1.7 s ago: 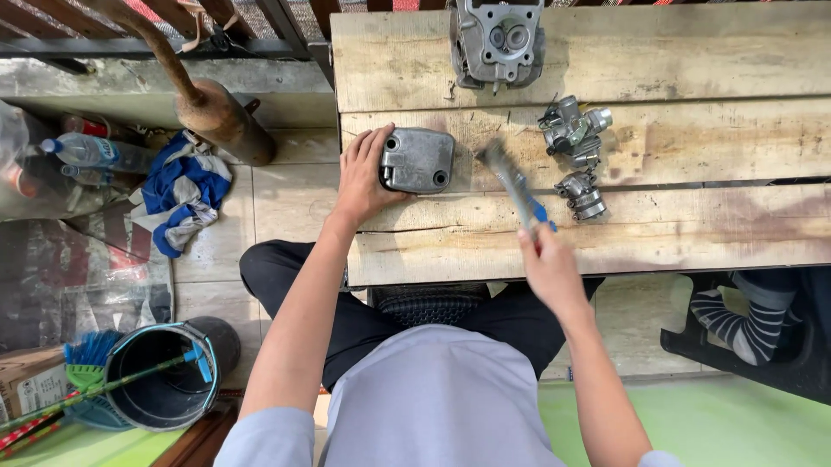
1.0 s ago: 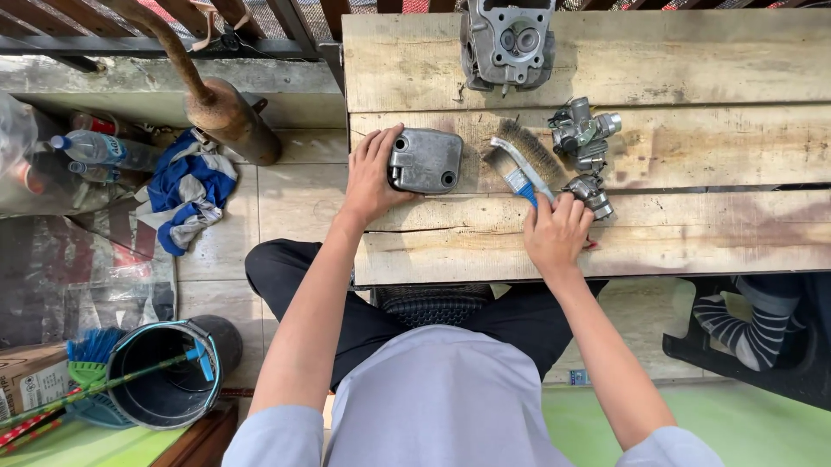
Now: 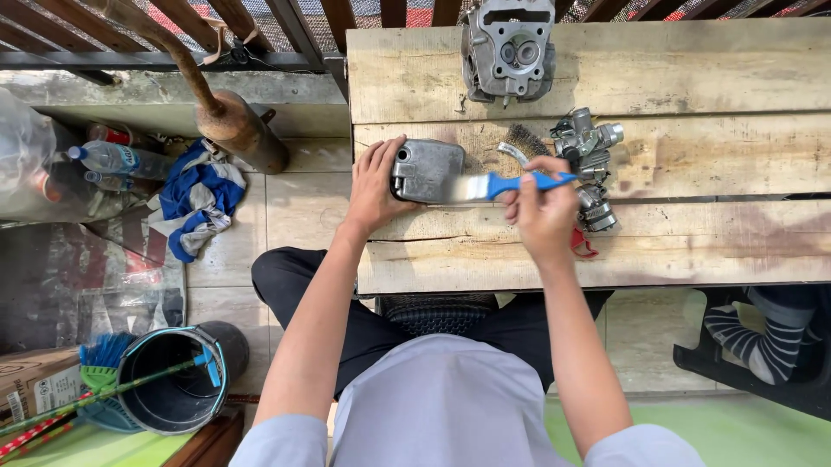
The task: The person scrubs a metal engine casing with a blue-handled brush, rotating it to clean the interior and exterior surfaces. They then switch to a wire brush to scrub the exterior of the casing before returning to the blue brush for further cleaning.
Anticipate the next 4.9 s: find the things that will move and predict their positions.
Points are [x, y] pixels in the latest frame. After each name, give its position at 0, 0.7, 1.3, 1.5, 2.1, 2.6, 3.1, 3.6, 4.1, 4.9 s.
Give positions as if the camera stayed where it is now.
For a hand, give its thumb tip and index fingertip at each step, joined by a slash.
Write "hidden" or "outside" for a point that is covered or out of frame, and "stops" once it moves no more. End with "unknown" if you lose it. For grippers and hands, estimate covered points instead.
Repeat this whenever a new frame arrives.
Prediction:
gray metal engine casing: [427, 170] [431, 168] [430, 171] [431, 170] [429, 170] [430, 168] [433, 172] [431, 172] [435, 170] [453, 189]
blue-handled paint brush: [500, 185] [488, 194] [504, 187] [511, 186] [485, 187] [491, 192] [506, 174] [504, 187] [486, 210] [518, 232]
left hand: [420, 210]/[403, 137] [422, 210]/[408, 136] [421, 210]/[406, 137] [420, 210]/[406, 136] [422, 209]/[406, 136] [421, 209]/[407, 136] [422, 210]/[410, 138] [422, 212]/[409, 138] [423, 210]/[412, 137] [457, 203]/[411, 157]
right hand: [522, 178]/[521, 171] [496, 200]/[490, 202] [519, 178]/[512, 182] [522, 172]/[516, 179] [477, 181]/[482, 184] [474, 198]/[482, 181] [490, 174]/[490, 165] [483, 179]/[483, 171] [467, 204]/[467, 199] [500, 218]/[501, 207]

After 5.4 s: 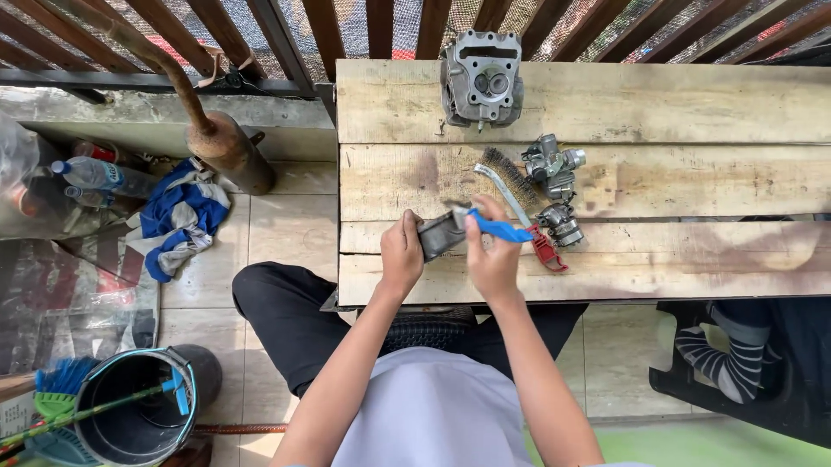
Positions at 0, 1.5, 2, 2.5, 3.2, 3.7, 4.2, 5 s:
gray metal engine casing: [439, 235] [424, 219] [430, 220] [432, 218] [439, 218] [432, 226] [430, 226] [418, 225]
blue-handled paint brush: [488, 226] [497, 221] [484, 236] [451, 260] [490, 223] [505, 236] [525, 233] [475, 233]
left hand: [409, 214]/[424, 230] [399, 197]/[403, 192] [386, 194]/[409, 204] [379, 197]/[409, 199] [455, 230]/[448, 198] [438, 253]/[417, 192] [411, 258]/[407, 225] [435, 276]/[377, 211]
right hand: [465, 218]/[469, 200] [481, 214]/[480, 201] [469, 225]/[467, 216] [433, 247]/[429, 238] [476, 215]/[476, 203] [489, 228]/[489, 217] [514, 227]/[514, 216] [459, 225]/[456, 215]

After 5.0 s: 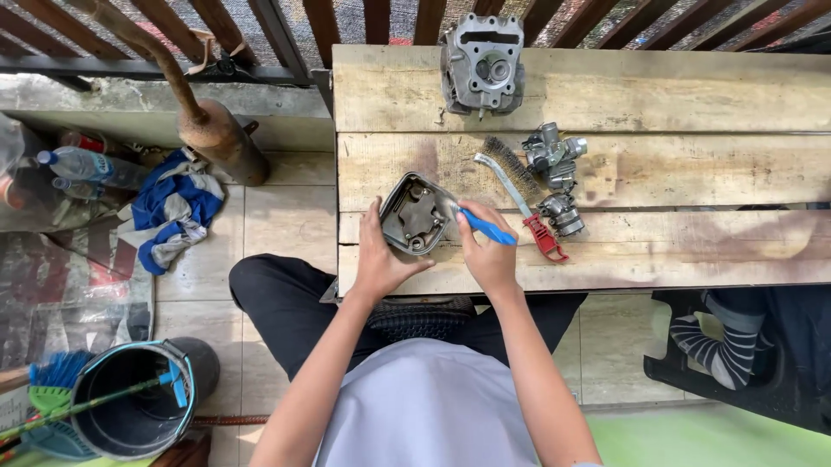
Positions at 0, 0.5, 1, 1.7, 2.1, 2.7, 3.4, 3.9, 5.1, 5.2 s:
gray metal engine casing: [417, 214] [413, 207] [413, 207] [411, 208] [415, 207] [412, 199] [403, 202] [408, 199] [417, 205] [419, 205]
blue-handled paint brush: [475, 222] [411, 209] [433, 208] [447, 193] [457, 202] [418, 222] [426, 214] [427, 220] [449, 171] [460, 164]
left hand: [434, 266]/[375, 200] [431, 251]/[375, 198] stops
right hand: [459, 214]/[457, 203] [394, 221]/[388, 209] [419, 215]/[413, 209] [427, 208]/[437, 221] [444, 208]/[439, 198] [414, 222]/[405, 216] [414, 212]/[414, 217] [414, 226]/[413, 231] [430, 174]/[428, 176] [442, 164]/[438, 161]

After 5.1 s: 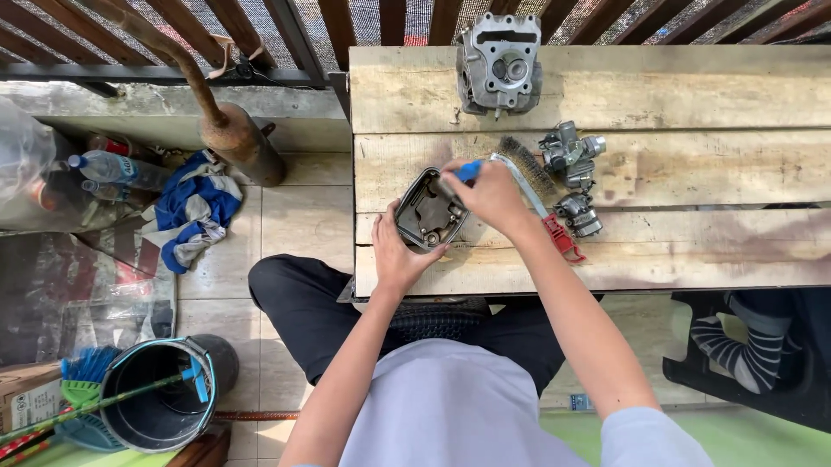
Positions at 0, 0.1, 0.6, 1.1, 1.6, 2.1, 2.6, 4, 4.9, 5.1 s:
blue-handled paint brush: [462, 175] [474, 169] [430, 215] [442, 199] [443, 187] [431, 199] [483, 181] [481, 193] [468, 196] [476, 203]
left hand: [449, 250]/[395, 201] [450, 251]/[396, 201] [446, 248]/[394, 200] [448, 251]/[395, 200] [450, 251]/[398, 200] [448, 249]/[394, 200] [442, 246]/[402, 196] [445, 247]/[415, 204] stops
right hand: [443, 179]/[442, 181] [456, 169]/[452, 166] [416, 225]/[407, 220] [418, 206]/[417, 197] [427, 190]/[424, 187] [409, 211]/[408, 212] [468, 189]/[466, 175] [464, 190]/[468, 187] [449, 207]/[455, 208] [457, 213]/[464, 215]

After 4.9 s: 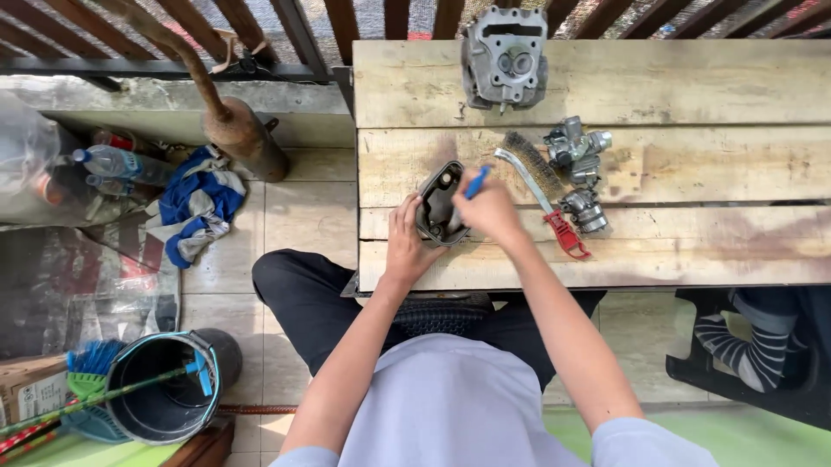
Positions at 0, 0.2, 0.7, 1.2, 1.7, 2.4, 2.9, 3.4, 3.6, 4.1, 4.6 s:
gray metal engine casing: [441, 202] [444, 200] [448, 198] [445, 196] [439, 194] [437, 195] [434, 191] [436, 193] [442, 194] [439, 194] [441, 174]
blue-handled paint brush: [471, 189] [479, 196] [489, 210] [469, 221] [478, 199] [466, 196] [446, 210] [475, 179] [511, 160] [508, 197] [502, 202]
left hand: [448, 241]/[420, 196] [448, 240]/[419, 194] [445, 240]/[415, 192] [445, 238]/[414, 192] [445, 238]/[410, 190] [445, 238]/[411, 190] [447, 233]/[403, 189] [451, 234]/[403, 188] [451, 236]/[406, 188] [449, 241]/[398, 182] [427, 199]/[406, 163]
right hand: [452, 200]/[458, 202] [460, 207]/[467, 208] [474, 196]/[475, 211] [455, 206]/[458, 228] [462, 196]/[462, 189] [448, 190]/[439, 183] [435, 200]/[428, 192] [457, 187]/[450, 174] [496, 154]/[494, 147] [499, 185]/[497, 180] [496, 193]/[491, 183]

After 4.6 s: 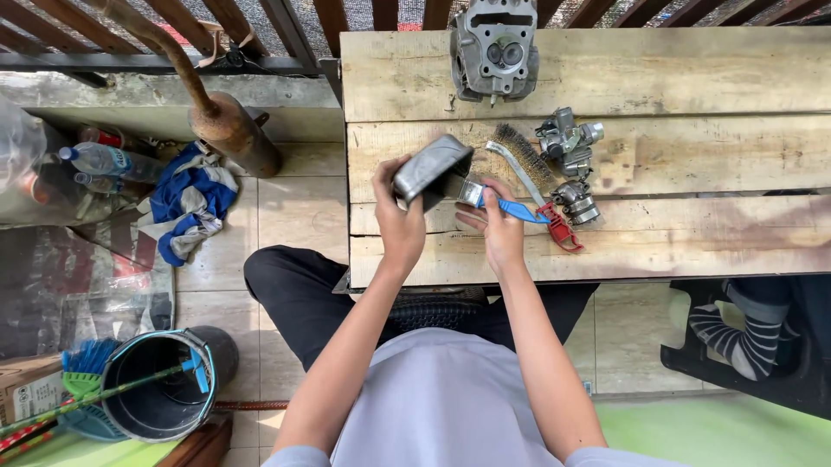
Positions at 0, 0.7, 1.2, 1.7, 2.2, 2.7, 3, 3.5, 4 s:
gray metal engine casing: [431, 171] [431, 171] [446, 181] [445, 178] [438, 179] [436, 201] [443, 191] [452, 197] [453, 187]
blue-handled paint brush: [493, 200] [500, 201] [504, 179] [486, 189] [524, 174] [532, 192] [533, 195] [496, 180] [531, 191]
left hand: [417, 196]/[396, 161] [422, 199]/[409, 158] [444, 206]/[437, 166] [449, 205]/[443, 162] [434, 195]/[425, 160] [419, 207]/[417, 170] [411, 203]/[415, 167] [430, 211]/[436, 169] [430, 205]/[437, 166]
right hand: [487, 190]/[483, 180] [493, 193]/[501, 179] [479, 173]/[480, 158] [455, 180]/[454, 173] [503, 166]/[501, 157] [520, 186]/[522, 177] [522, 188]/[523, 179] [476, 171]/[478, 162] [518, 187]/[520, 179]

